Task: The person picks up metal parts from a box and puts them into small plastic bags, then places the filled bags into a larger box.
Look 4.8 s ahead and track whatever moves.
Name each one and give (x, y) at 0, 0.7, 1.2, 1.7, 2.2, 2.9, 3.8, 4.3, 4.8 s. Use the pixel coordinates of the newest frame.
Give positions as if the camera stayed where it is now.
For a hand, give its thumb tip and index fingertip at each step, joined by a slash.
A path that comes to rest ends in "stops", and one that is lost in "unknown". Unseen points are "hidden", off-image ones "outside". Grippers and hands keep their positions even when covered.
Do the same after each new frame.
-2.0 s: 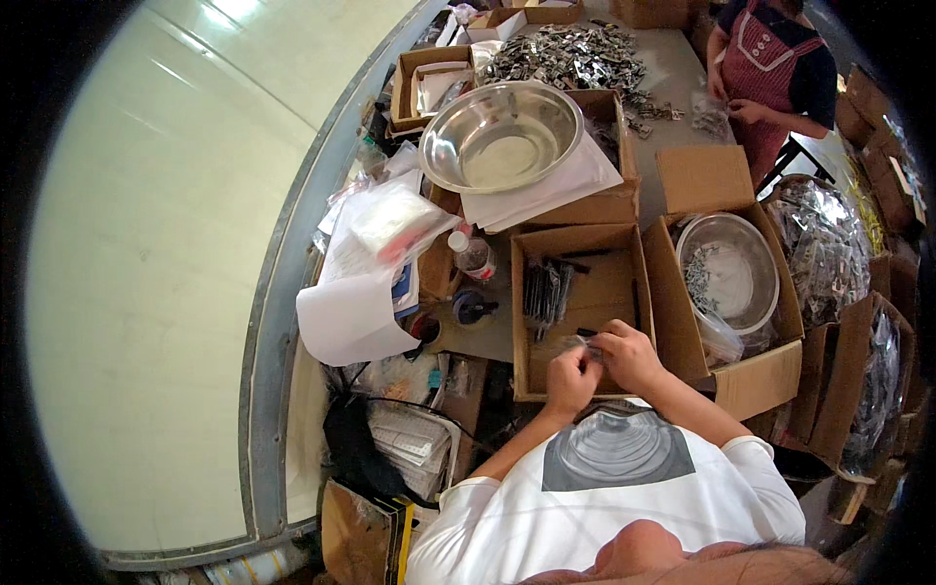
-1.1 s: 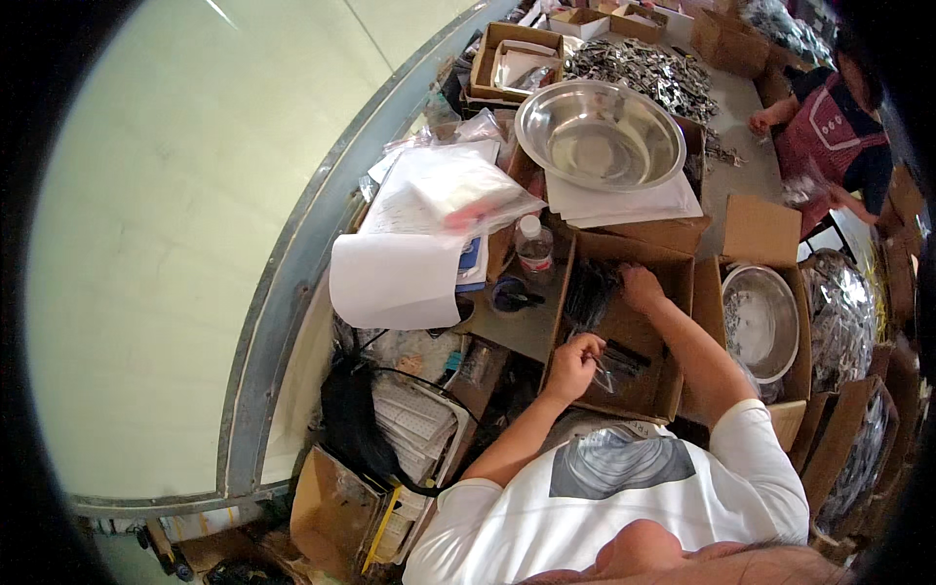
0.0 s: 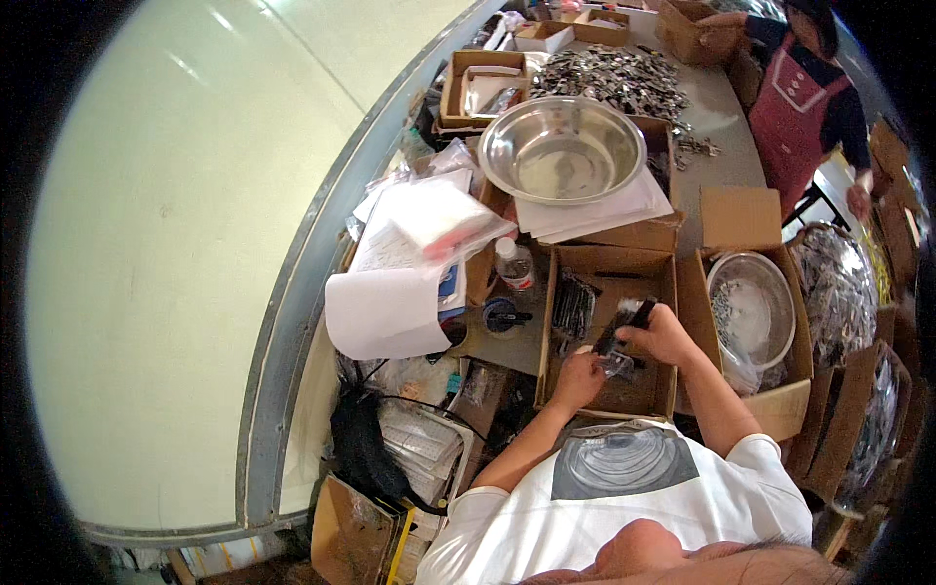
small clear plastic bag: (614, 366) (626, 370) (625, 374) (631, 376) (619, 376) (620, 379) (624, 379) (620, 378) (635, 375)
bunch of black metal strips: (620, 328) (658, 346) (626, 372) (623, 376) (613, 376) (614, 380) (618, 379) hidden hidden
handful of small screws: hidden hidden hidden hidden (744, 296) (744, 308) (740, 316) hidden hidden
left hand: (600, 369)/(604, 360) (626, 378)/(632, 355) (627, 380)/(634, 354) (621, 383)/(630, 359) (609, 384)/(618, 360) (612, 388)/(621, 364) (614, 387)/(624, 364) (616, 387)/(621, 366) (627, 383)/(629, 373)
right hand: (618, 334)/(625, 327) (645, 364)/(649, 351) (643, 374)/(644, 357) (710, 319)/(713, 303) (760, 285)/(741, 278) (760, 310)/(748, 285) (756, 303)/(740, 289) (650, 357)/(627, 361) (656, 385)/(657, 376)

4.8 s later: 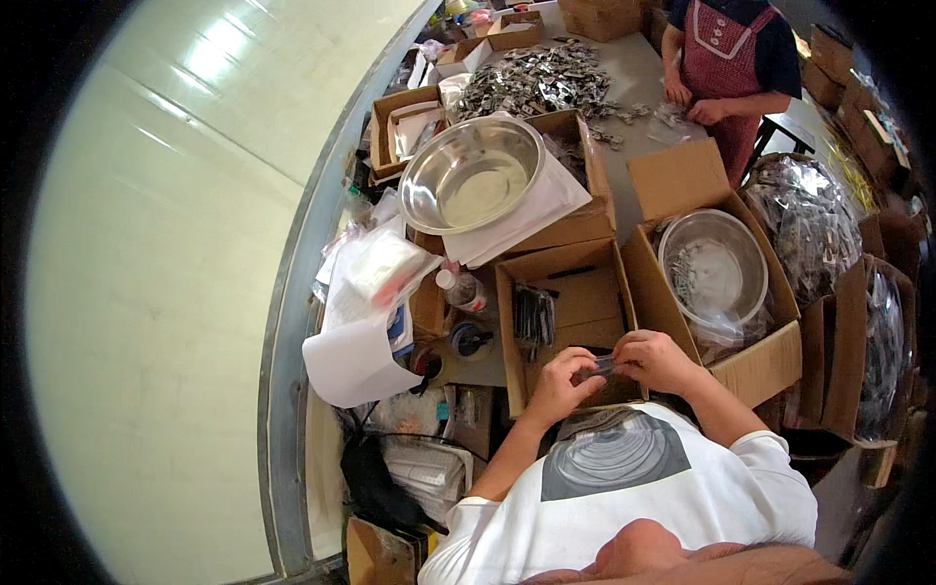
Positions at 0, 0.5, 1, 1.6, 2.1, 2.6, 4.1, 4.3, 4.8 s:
small clear plastic bag: (600, 367) (606, 374) (662, 351) hidden hidden hidden hidden hidden hidden
small clear plastic bag: hidden hidden hidden hidden hidden (598, 349) (542, 371) stops
left hand: (594, 376)/(594, 367) (597, 369)/(594, 362) (608, 358)/(595, 347) (628, 372)/(624, 354) (626, 378)/(624, 367) (615, 362)/(618, 368) (520, 371)/(519, 370) stops
right hand: (622, 372)/(621, 363) (615, 376)/(614, 365) (704, 352)/(710, 345) (721, 314)/(724, 302) (718, 293)/(727, 297) (624, 359)/(634, 339) (616, 316)/(616, 315) stops

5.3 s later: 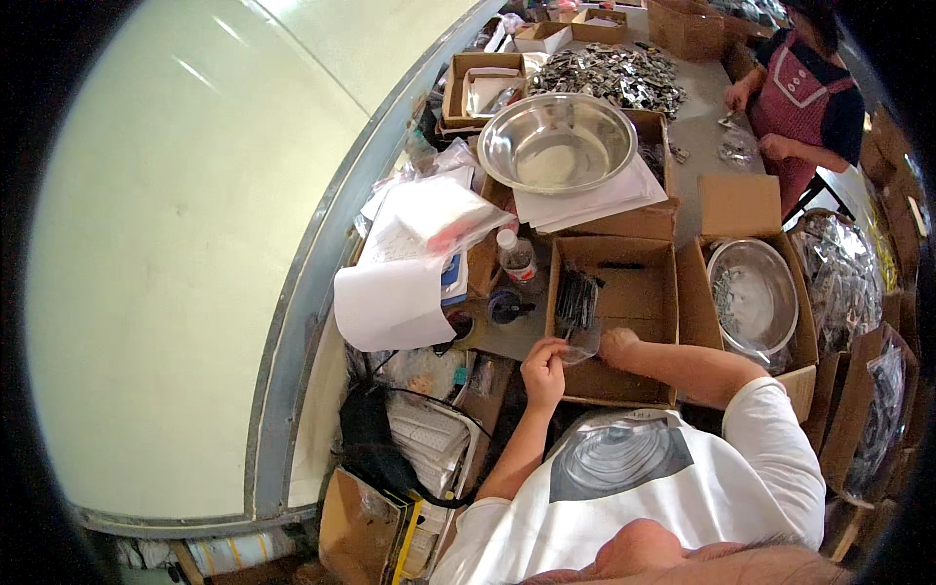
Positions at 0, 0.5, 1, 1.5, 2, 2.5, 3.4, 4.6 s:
small clear plastic bag: (581, 344) (571, 341) (634, 355) (634, 365) (628, 368) (626, 365) (627, 365) (634, 360)
handful of small screws: hidden hidden hidden hidden (736, 288) (739, 284) hidden (670, 323)
left hand: (555, 351)/(565, 349) (552, 352)/(561, 340) (627, 361)/(633, 340) (622, 369)/(632, 351) (615, 373)/(626, 354) (614, 370)/(623, 352) (616, 370)/(625, 350) (626, 371)/(635, 349)
right hand: (608, 357)/(606, 354) (611, 372)/(606, 362) (665, 333)/(663, 315) (713, 309)/(710, 296) (752, 275)/(734, 272) (748, 279)/(735, 259) (722, 274)/(722, 278) (685, 292)/(661, 302)

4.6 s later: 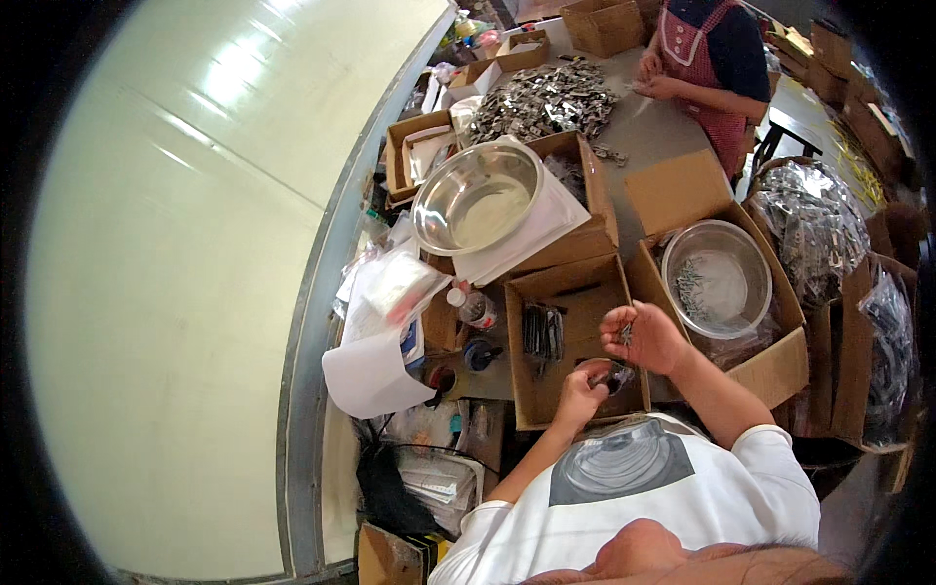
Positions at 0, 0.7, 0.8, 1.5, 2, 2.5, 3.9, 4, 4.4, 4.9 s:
small clear plastic bag: (608, 376) (606, 375) (609, 371) (612, 388) (731, 324) hidden hidden hidden hidden hidden
small clear plastic bag: hidden hidden hidden hidden hidden hidden (602, 386) (596, 386) (590, 388) (570, 408)
left hand: (602, 388)/(607, 365) (602, 382)/(606, 369) (601, 384)/(600, 374) (595, 375)/(577, 379) (597, 366)/(584, 361) (611, 377)/(602, 365) (612, 389)/(610, 394) (615, 391)/(613, 395) (582, 381)/(575, 376) (556, 400)/(558, 389)
right hand: (635, 301)/(612, 318) (622, 384)/(617, 375) (626, 377)/(624, 371) (628, 381)/(626, 372) (759, 321)/(769, 318) (742, 336)/(741, 319) (623, 388)/(620, 378) (621, 385)/(616, 379) (601, 386)/(598, 381) (601, 364)/(595, 355)

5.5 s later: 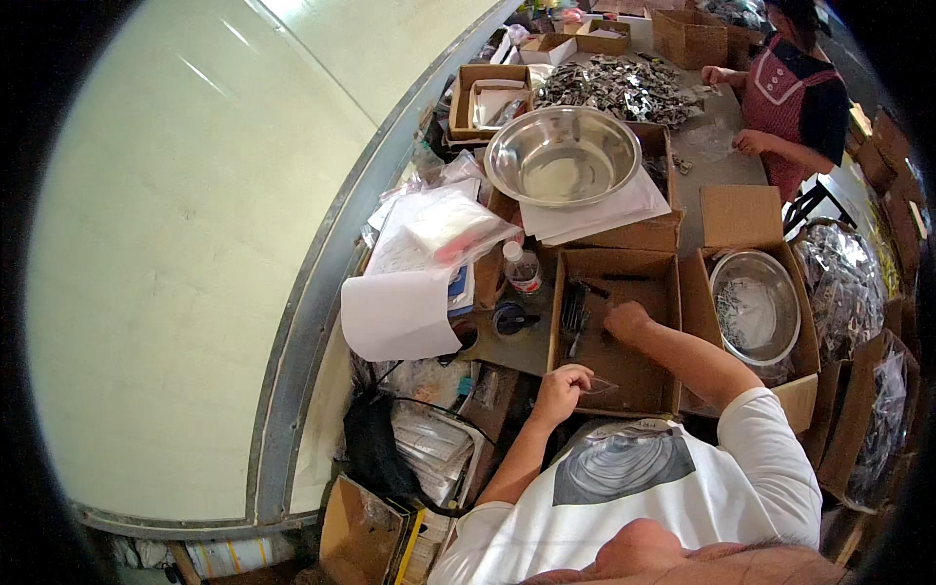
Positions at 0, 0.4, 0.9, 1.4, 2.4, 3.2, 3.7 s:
small clear plastic bag: (598, 386) (608, 369) (629, 375) (629, 383) (623, 381) stops
bunch of black metal strips: (607, 325) (620, 349) (624, 376) (624, 384) (618, 382) stops
left hand: (581, 382)/(584, 381) (602, 381)/(607, 364) (619, 383)/(629, 360) (618, 387)/(628, 368) (612, 386)/(621, 367) stops
right hand: (617, 327)/(608, 323) (617, 359)/(624, 345) (705, 306)/(712, 290) (709, 306)/(708, 307) (763, 308)/(758, 275) (756, 303)/(752, 276) (752, 296)/(748, 277)

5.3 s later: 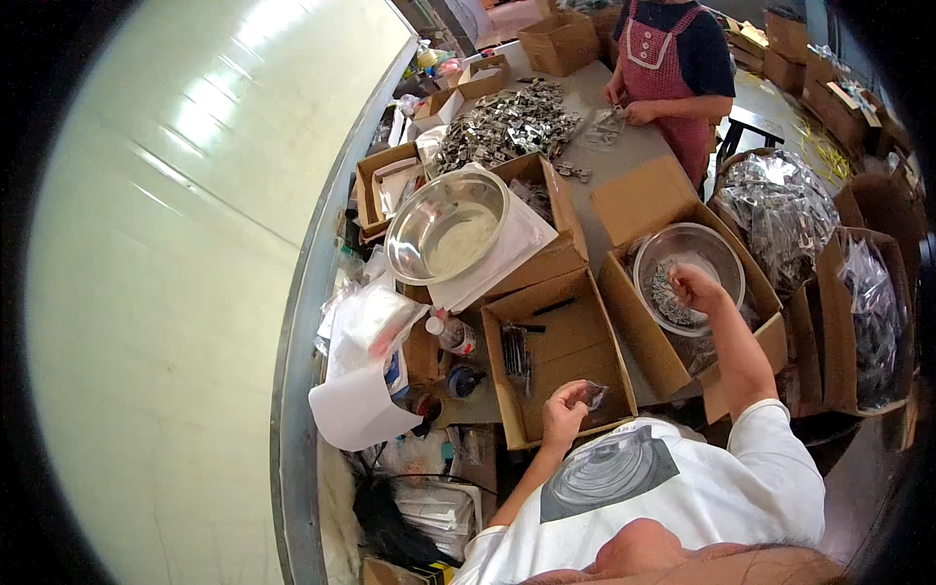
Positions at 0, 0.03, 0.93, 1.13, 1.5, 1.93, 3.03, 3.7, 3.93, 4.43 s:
small clear plastic bag: hidden hidden hidden hidden hidden hidden hidden (639, 345) (607, 363) (583, 383)
left hand: (582, 404)/(585, 383) (582, 403)/(585, 383) (585, 396)/(585, 381) (576, 399)/(578, 390) (580, 395)/(578, 389) (562, 387)/(543, 393) (577, 390)/(568, 380) (630, 396)/(634, 385) (584, 374)/(586, 371) (576, 387)/(583, 390)
right hand: (674, 276)/(676, 285) (676, 272)/(676, 280) (601, 391)/(593, 380) (608, 390)/(605, 382) (594, 396)/(591, 386) (618, 379)/(619, 372) (698, 367)/(707, 364) (646, 352)/(643, 342) (620, 359)/(613, 350) (599, 376)/(584, 364)

